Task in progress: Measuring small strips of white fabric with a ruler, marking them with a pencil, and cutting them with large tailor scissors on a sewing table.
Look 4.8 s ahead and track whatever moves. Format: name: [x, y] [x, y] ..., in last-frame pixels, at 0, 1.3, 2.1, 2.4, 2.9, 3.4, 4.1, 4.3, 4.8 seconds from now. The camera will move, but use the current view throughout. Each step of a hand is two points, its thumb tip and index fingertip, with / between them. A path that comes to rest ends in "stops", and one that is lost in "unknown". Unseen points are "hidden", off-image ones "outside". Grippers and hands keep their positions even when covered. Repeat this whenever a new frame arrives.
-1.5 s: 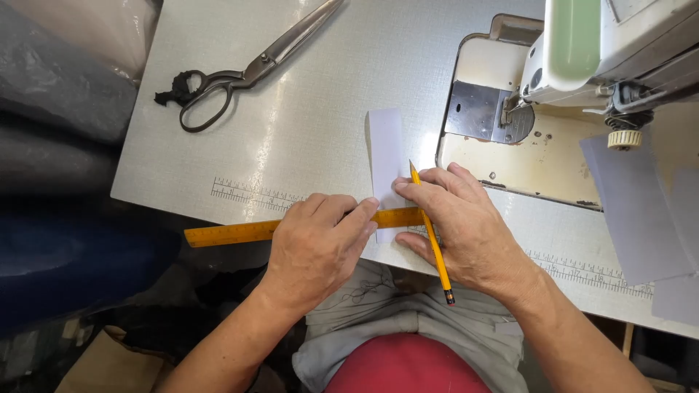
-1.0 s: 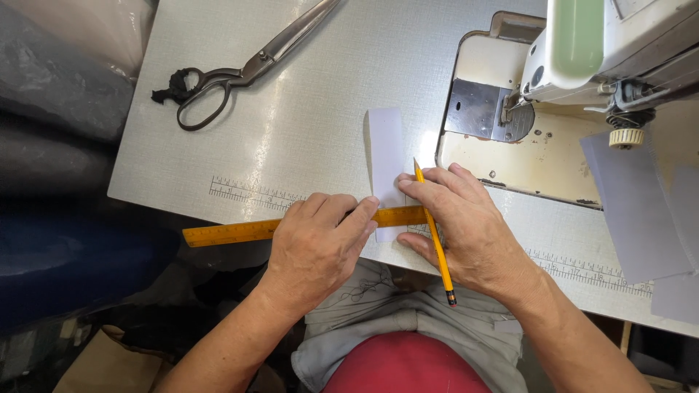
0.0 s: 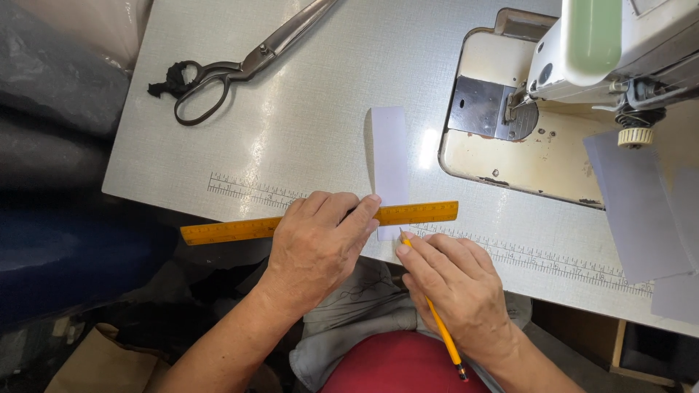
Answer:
orange ruler: [319, 223] [319, 223] [318, 224] [319, 223] [319, 223] [319, 224] [324, 223] [326, 225] [337, 223]
yellow pencil: [434, 307] [460, 294] [470, 297] [458, 292] [454, 289] [454, 289] [503, 248] [432, 185] [424, 213]
left hand: [372, 220]/[373, 199] [372, 220]/[373, 198] [371, 219]/[372, 199] [372, 220]/[374, 198] [371, 219]/[373, 197] [373, 221]/[372, 198] [371, 214]/[373, 200] [373, 218]/[374, 203] [350, 166]/[337, 154]
right hand: [407, 271]/[402, 248] [424, 256]/[416, 243] [426, 254]/[416, 241] [420, 256]/[410, 244] [416, 255]/[405, 245] [416, 251]/[404, 239] [459, 199]/[432, 182] [401, 168]/[383, 153] [393, 207]/[387, 175]

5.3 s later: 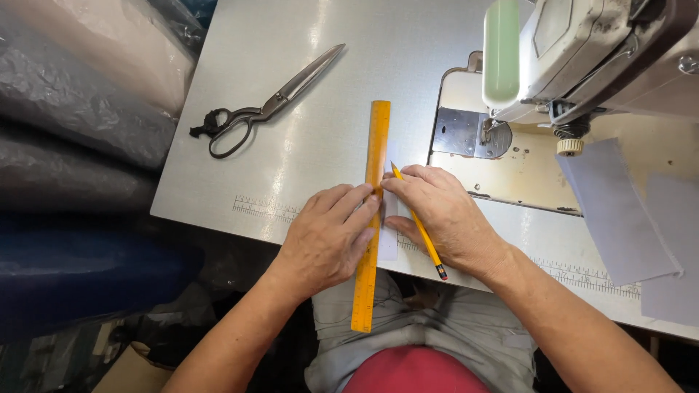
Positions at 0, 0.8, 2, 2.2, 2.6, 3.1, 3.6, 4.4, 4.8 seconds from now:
orange ruler: [371, 215] [378, 185] stops
yellow pencil: [418, 221] [424, 203] [425, 203] [425, 203] [423, 206] [425, 203] [426, 203] [463, 170] [432, 166]
small white fabric strip: [390, 204] [392, 191] stops
left hand: [371, 227]/[378, 200] [378, 227]/[379, 176] stops
right hand: [392, 218]/[385, 185] [392, 207]/[389, 167] [392, 208]/[388, 165] [392, 207]/[387, 166] [391, 209]/[387, 168] [393, 208]/[390, 166] [394, 208]/[390, 165] [432, 154]/[421, 131] [410, 153]/[400, 138]

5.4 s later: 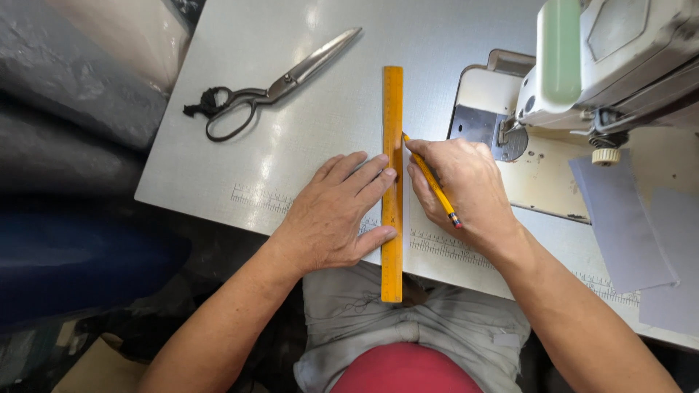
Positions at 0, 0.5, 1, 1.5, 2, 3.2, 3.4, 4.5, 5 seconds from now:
yellow pencil: [431, 179] [469, 340] [429, 233] [431, 231] stops
right hand: [414, 164]/[405, 150] [437, 325]/[419, 299] [400, 223]/[403, 193] [406, 227]/[405, 191] stops

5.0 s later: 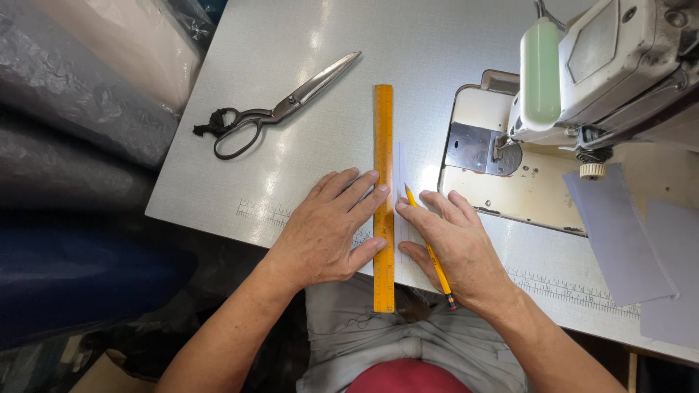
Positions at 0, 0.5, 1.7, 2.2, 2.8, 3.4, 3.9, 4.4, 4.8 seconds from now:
yellow pencil: [429, 246] [428, 244] [440, 178] [424, 200] [425, 200] [426, 200] [440, 184] [418, 184] [409, 193]
right hand: [403, 243]/[401, 207] [402, 243]/[398, 209] [426, 171]/[412, 154] [406, 202]/[399, 174] [404, 202]/[398, 173] [404, 202]/[399, 174] [423, 174]/[416, 154] [405, 176]/[401, 156] [400, 186]/[393, 171]

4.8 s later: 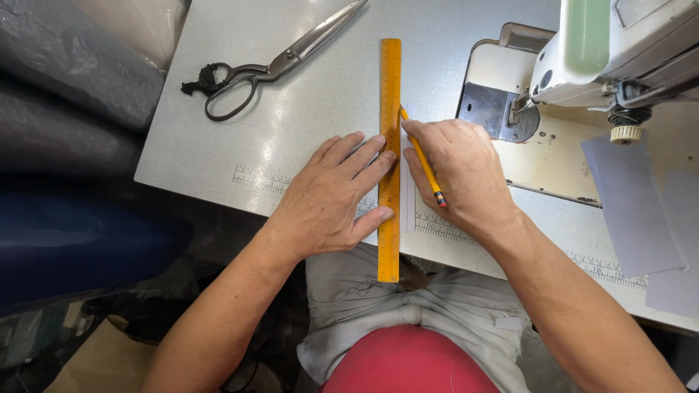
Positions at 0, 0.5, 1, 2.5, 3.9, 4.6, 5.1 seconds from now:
orange ruler: [390, 160] [392, 160] [350, 141] [356, 141] [348, 139] stops
yellow pencil: [423, 156] [477, 326] [434, 237] [671, 190] stops
small white fabric strip: [407, 168] [407, 168] [402, 171] [394, 89] [509, 211] [526, 192] [547, 197]
large tailor scissors: [283, 62] [283, 62] [283, 62] [283, 62] [288, 76] [370, 260] [453, 298]
left hand: [394, 209]/[393, 157] [392, 211]/[392, 155] [352, 187]/[368, 138] [364, 126]/[375, 77] [268, 135]/[250, 134] [374, 344]/[367, 342] [442, 373]/[423, 366]
right hand: [412, 149]/[405, 132] [447, 306]/[431, 278] [414, 239]/[410, 207] [455, 177]/[454, 152] [510, 213]/[499, 223] [529, 192]/[522, 204] [552, 197]/[537, 203]

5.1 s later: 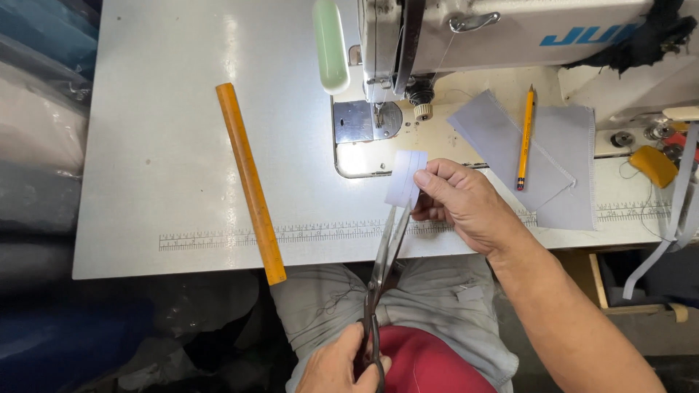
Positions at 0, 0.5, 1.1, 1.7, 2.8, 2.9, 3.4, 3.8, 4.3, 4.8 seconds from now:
small white fabric strip: [406, 179] [415, 182] [416, 185] [414, 186] [414, 189] [411, 193] [410, 194] stops
left hand: [383, 363]/[366, 362] [388, 355]/[375, 358] [389, 358]/[383, 357] [390, 358]/[392, 342] [385, 359]/[392, 338] [386, 358]/[392, 338] [384, 357]/[380, 348] [382, 359]/[385, 346] [381, 357]/[385, 341] [385, 353]/[390, 329]
right hand: [418, 177]/[412, 185] [426, 184]/[418, 188] [423, 188]/[422, 193] [424, 188]/[417, 190] [423, 193]/[420, 199] [420, 197]/[417, 205] [417, 188]/[417, 200] [416, 190]/[419, 203] [417, 192]/[421, 202] [418, 192]/[417, 198]

